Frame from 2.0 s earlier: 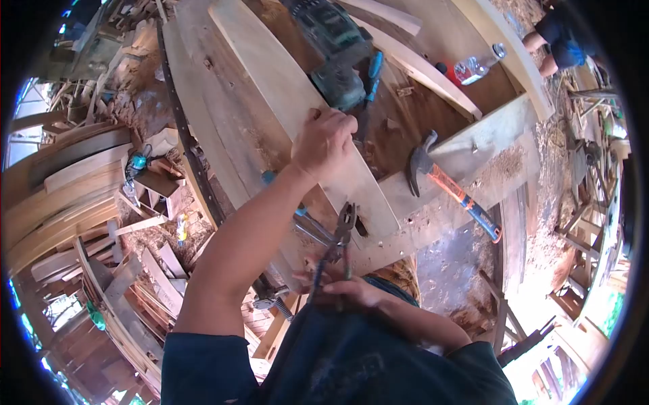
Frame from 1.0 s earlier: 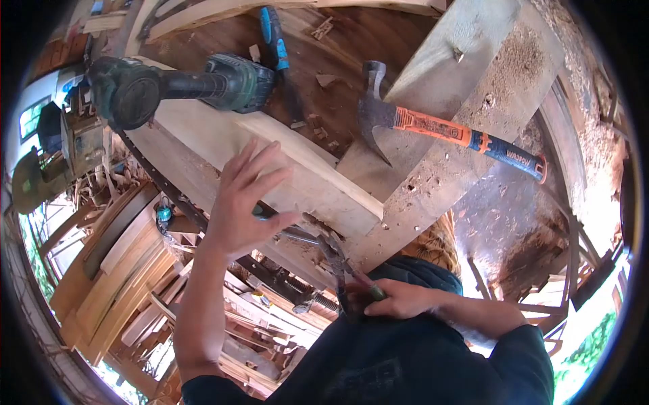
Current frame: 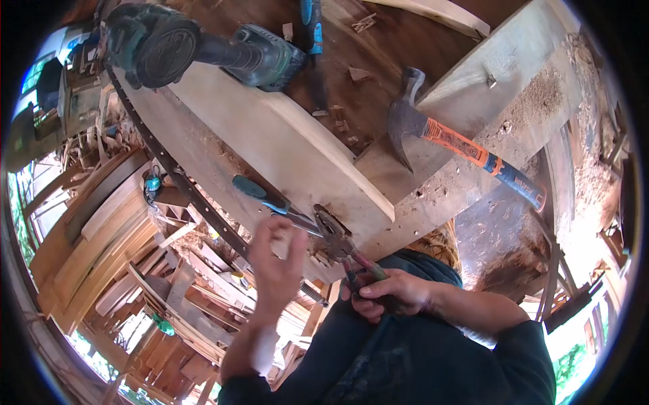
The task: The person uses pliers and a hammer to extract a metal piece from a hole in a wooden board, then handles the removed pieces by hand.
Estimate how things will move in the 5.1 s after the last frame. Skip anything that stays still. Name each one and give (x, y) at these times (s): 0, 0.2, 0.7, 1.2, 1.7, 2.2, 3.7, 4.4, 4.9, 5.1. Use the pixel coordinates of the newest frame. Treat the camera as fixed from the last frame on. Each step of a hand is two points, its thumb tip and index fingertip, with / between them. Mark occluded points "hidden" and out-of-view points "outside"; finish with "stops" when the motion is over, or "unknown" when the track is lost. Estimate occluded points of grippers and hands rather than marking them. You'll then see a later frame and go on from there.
green-handled pliers: (351, 257) (345, 259) (332, 282) (290, 308) (300, 288) (322, 288) (267, 340) (220, 357) (231, 309) (241, 298)
claw hammer with orange and black handle: (467, 150) (467, 150) (467, 150) (467, 150) (467, 150) (467, 150) (467, 150) (470, 154) (472, 140) (480, 132)
left hand: (301, 233)/(293, 225) (343, 261)/(347, 266) (383, 264)/(374, 265) (331, 268)/(350, 272) (333, 264)/(345, 282) (331, 266)/(343, 282) (375, 271)/(287, 261) (265, 276)/(263, 269) (289, 237)/(283, 239) (286, 226)/(266, 224)
right hand: (364, 290)/(346, 295) (362, 296)/(351, 295) (352, 286)/(347, 262) (351, 312)/(344, 293) (363, 294)/(342, 293) (350, 303)/(328, 322) (309, 331)/(281, 321) (425, 158)/(405, 105) (446, 149)/(439, 132) (453, 134)/(448, 119)

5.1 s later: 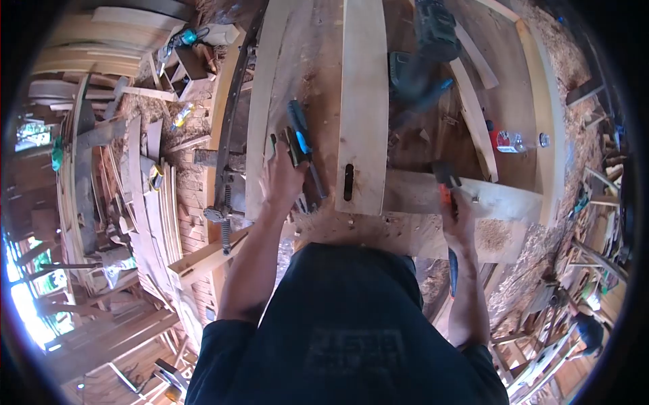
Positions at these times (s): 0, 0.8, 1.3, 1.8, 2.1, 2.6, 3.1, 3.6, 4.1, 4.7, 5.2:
claw hammer with orange and black handle: (449, 218) (448, 223) (434, 211) (420, 176) (389, 169) (394, 162) (386, 167) (434, 142) (441, 152) (409, 171) (407, 178)
dark metal wrench: (301, 172) (301, 172) (313, 159) (314, 164) (324, 166) (339, 170) (325, 162) (307, 150) (317, 144) hidden hidden
left hand: (301, 161)/(288, 147) (303, 162)/(294, 158) (315, 153)/(320, 149) (332, 166)/(331, 159) (331, 162)/(330, 149) (322, 162)/(322, 153) (333, 173)/(334, 169) (339, 157)/(340, 148) (342, 148)/(341, 133) (349, 156)/(349, 155) (356, 160)/(355, 155)
right hand: (444, 202)/(447, 194) (447, 203)/(448, 200) (418, 212)/(424, 196) (413, 195)/(421, 168) (399, 175)/(386, 153) (399, 165)/(384, 140) (397, 175)/(383, 146) (426, 162)/(433, 131) (434, 174)/(441, 146) (404, 184)/(401, 157) (413, 183)/(410, 164)

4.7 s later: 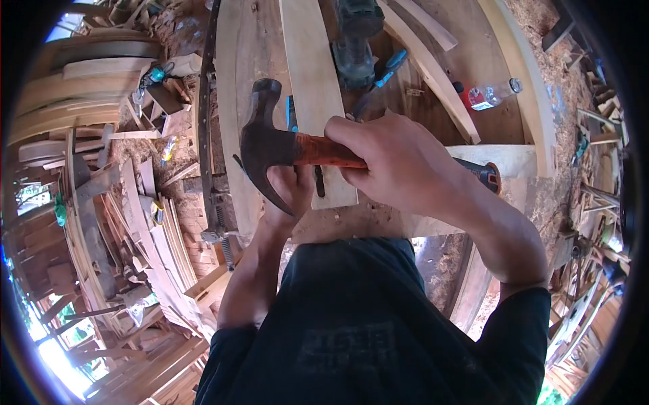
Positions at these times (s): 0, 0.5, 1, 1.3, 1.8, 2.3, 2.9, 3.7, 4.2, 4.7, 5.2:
green-handled pliers: (238, 162) (238, 162) (238, 162) (238, 162) (238, 162) (238, 162) (238, 162) (238, 162) (238, 162) (238, 162) (256, 183)
claw hammer with orange and black handle: (345, 153) (349, 161) (342, 152) (348, 159) (339, 150) (393, 134) (418, 154) stops
dark metal wrench: hidden hidden hidden hidden hidden (299, 153) hidden hidden hidden (195, 208) (230, 171)
left hand: (302, 153)/(302, 152) (309, 156)/(307, 151) (304, 166)/(302, 160) (313, 163)/(312, 152) (307, 165)/(306, 159) (312, 147)/(314, 143) (315, 114)/(304, 95) (319, 125)/(310, 104) (332, 192)/(341, 178) (263, 167)/(268, 165) (259, 162)/(222, 154)
right hand: (346, 168)/(335, 141) (359, 164)/(348, 146) (359, 157)/(340, 131) (362, 163)/(347, 142) (345, 179)/(329, 128) (393, 160)/(401, 137) (283, 107)/(294, 88) (277, 105)/(283, 97) (308, 184)/(315, 173) (363, 189)/(371, 178) (360, 196)/(364, 187)

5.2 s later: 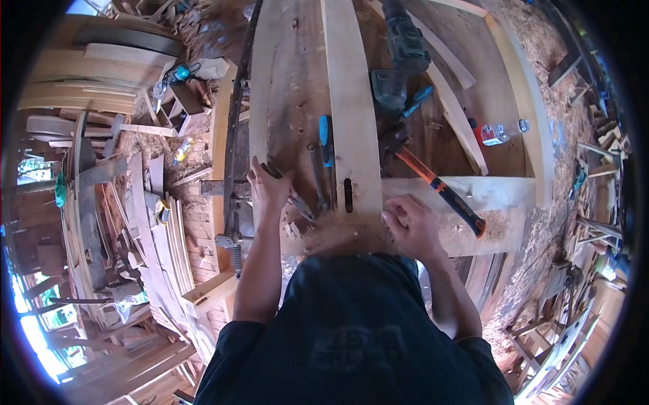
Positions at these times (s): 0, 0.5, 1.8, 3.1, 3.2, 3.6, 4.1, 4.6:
green-handled pliers: (288, 192) (297, 197) (345, 189) (338, 192) (346, 184) (342, 158) (348, 194) (348, 182)
left hand: (289, 173)/(253, 161) (319, 199)/(301, 172) (341, 211)/(333, 132) (353, 204)/(355, 162) (357, 198)/(356, 162) (358, 182)/(353, 157) (362, 205)/(345, 160) (330, 160)/(329, 141)
right hand: (388, 213)/(392, 205) (367, 190)/(371, 184) (360, 154)/(356, 138) (330, 196)/(333, 178) (330, 187)/(335, 167) (320, 172)/(318, 153) (353, 194)/(331, 185) (377, 187)/(381, 169)

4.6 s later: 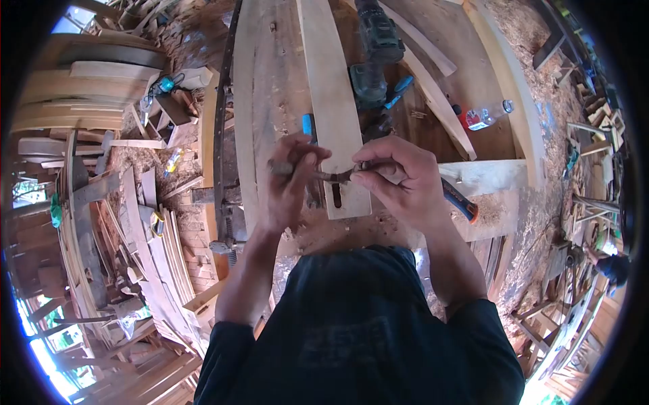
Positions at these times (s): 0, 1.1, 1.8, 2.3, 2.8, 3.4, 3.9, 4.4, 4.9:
green-handled pliers: (330, 174) (347, 188) (324, 192) (316, 183) (318, 184) (325, 194) (334, 164) (315, 151) (330, 175)
left hand: (311, 155)/(309, 137) (355, 177)/(363, 167) (307, 149)/(317, 128) (337, 209)/(314, 175) (330, 206)/(316, 185) (332, 207)/(316, 186) (333, 207)/(318, 185) (292, 167)/(276, 151) (297, 165)/(281, 148)
right hand: (358, 176)/(360, 158) (332, 201)/(345, 195) (336, 166)/(335, 158) (322, 142)/(325, 145) (330, 157)/(332, 155) (319, 181)/(326, 174) (315, 154)/(322, 151) (309, 129)/(314, 129) (324, 153)/(327, 149)

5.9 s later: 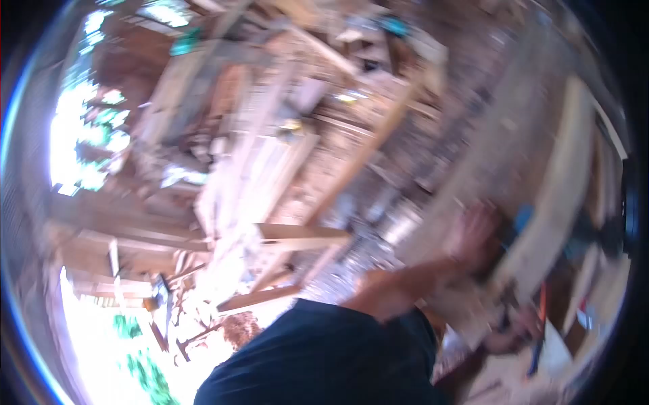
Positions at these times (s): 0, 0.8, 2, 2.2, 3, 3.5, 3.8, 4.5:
green-handled pliers: (507, 314) hidden hidden hidden (536, 305) (538, 316) (550, 298) (557, 281)
right hand: (522, 314)/(532, 311) (549, 280)/(550, 274) (543, 280)/(549, 277) (541, 296)/(548, 293) (539, 299)/(545, 298) (537, 305)/(544, 307) (540, 291)/(547, 290) (545, 287)/(552, 285)

